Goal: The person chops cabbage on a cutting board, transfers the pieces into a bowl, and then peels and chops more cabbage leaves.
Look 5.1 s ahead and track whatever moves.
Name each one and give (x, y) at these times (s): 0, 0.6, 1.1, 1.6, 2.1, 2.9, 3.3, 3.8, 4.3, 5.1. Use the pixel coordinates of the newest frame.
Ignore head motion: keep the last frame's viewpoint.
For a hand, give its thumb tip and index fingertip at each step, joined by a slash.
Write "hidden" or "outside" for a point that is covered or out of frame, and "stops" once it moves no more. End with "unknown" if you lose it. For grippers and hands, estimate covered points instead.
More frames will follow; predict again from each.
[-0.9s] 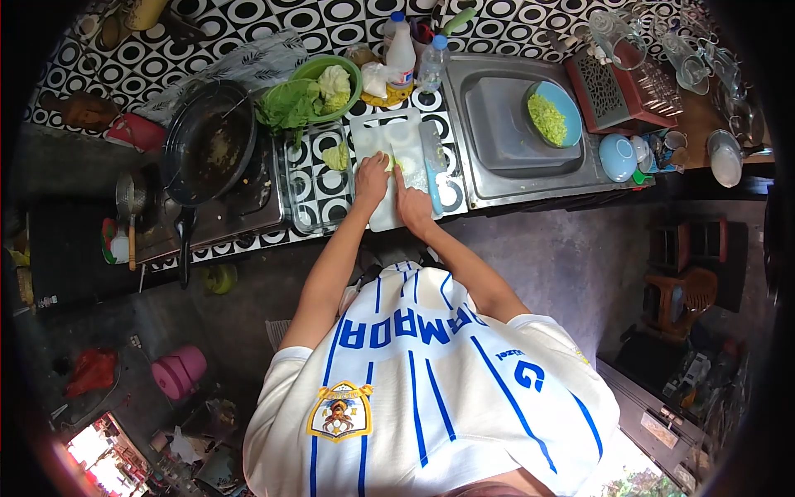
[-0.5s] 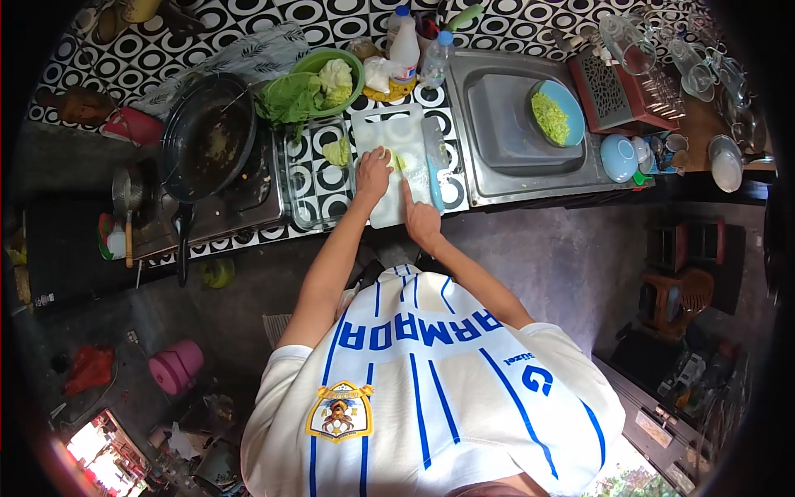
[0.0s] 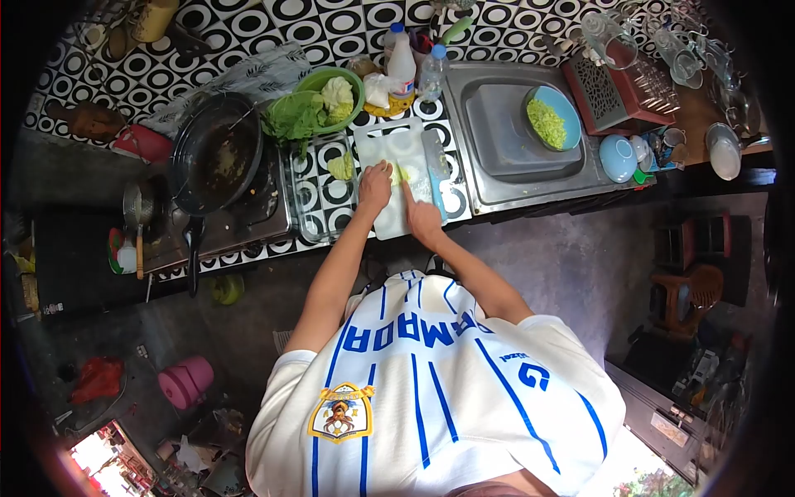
right hand: (414, 211)/(407, 179) (405, 201)/(402, 171) (404, 201)/(399, 169) (413, 224)/(407, 189) (414, 224)/(407, 190) (405, 204)/(402, 172) (400, 203)/(398, 171) (403, 205)/(397, 172) (407, 213)/(400, 179) (405, 207)/(399, 174)

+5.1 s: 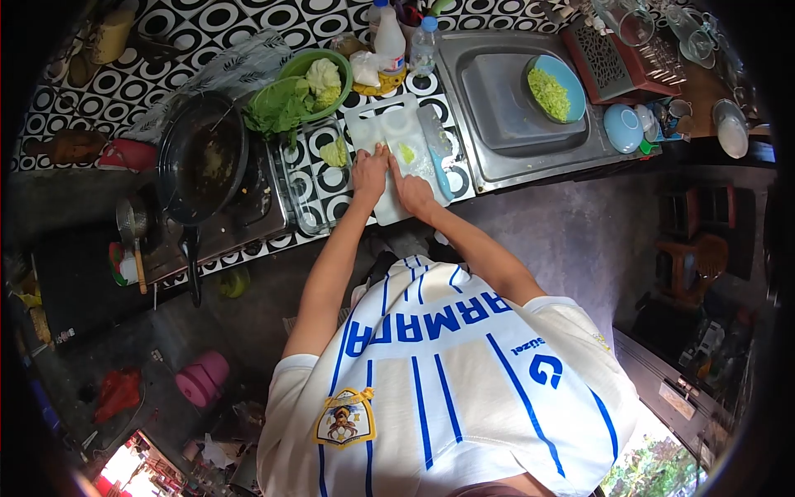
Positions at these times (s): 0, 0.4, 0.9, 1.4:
kitchen knife: (386, 147) (387, 150) (391, 157) (398, 175)
right hand: (405, 190)/(396, 156) (403, 192)/(394, 156) (407, 195)/(400, 161) (414, 218)/(407, 183)

